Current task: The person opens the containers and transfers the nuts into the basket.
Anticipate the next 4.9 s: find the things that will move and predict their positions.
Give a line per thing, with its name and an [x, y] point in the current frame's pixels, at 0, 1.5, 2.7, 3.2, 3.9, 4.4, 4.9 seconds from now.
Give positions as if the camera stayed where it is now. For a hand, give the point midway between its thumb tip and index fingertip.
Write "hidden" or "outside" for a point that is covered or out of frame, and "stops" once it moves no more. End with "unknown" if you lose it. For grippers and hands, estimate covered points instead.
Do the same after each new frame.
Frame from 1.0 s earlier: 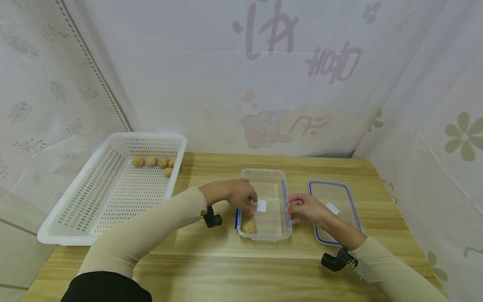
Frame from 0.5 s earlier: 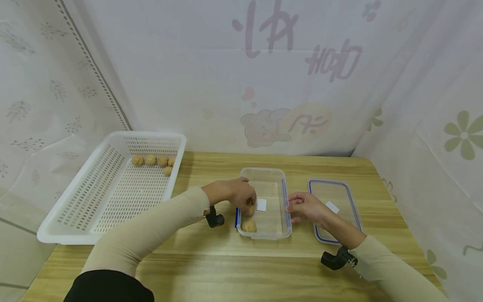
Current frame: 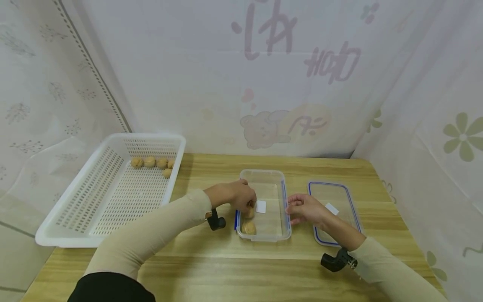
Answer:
light brown walnut: [248, 214] [248, 174] [180, 153] [162, 156] [154, 170] [157, 174] [158, 173]
left hand: [244, 212] [242, 176] [173, 156] [155, 156] [147, 171] [150, 174] [151, 173]

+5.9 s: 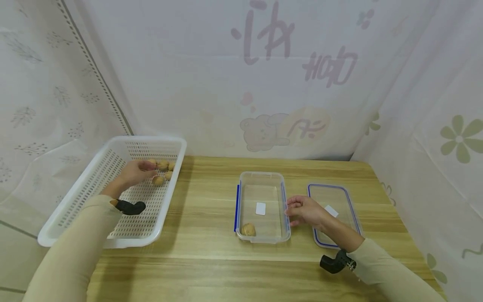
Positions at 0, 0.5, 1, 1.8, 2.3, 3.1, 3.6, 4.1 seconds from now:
left hand: [148, 170] [141, 147] [168, 140] [215, 159] [237, 176] [256, 213] [249, 228] [244, 232]

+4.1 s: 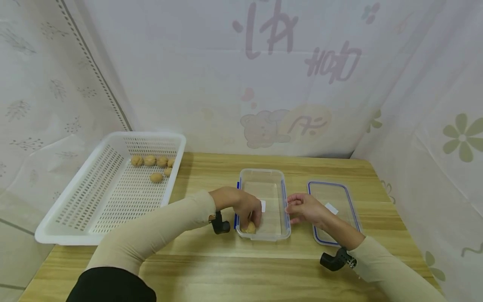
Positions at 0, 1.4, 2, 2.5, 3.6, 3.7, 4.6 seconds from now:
light brown walnut: [248, 227] [259, 210] [257, 195] [240, 178] [182, 153] [177, 152] [142, 162]
left hand: [244, 230] [253, 211] [251, 197] [233, 180] [175, 156] [170, 155] [133, 163]

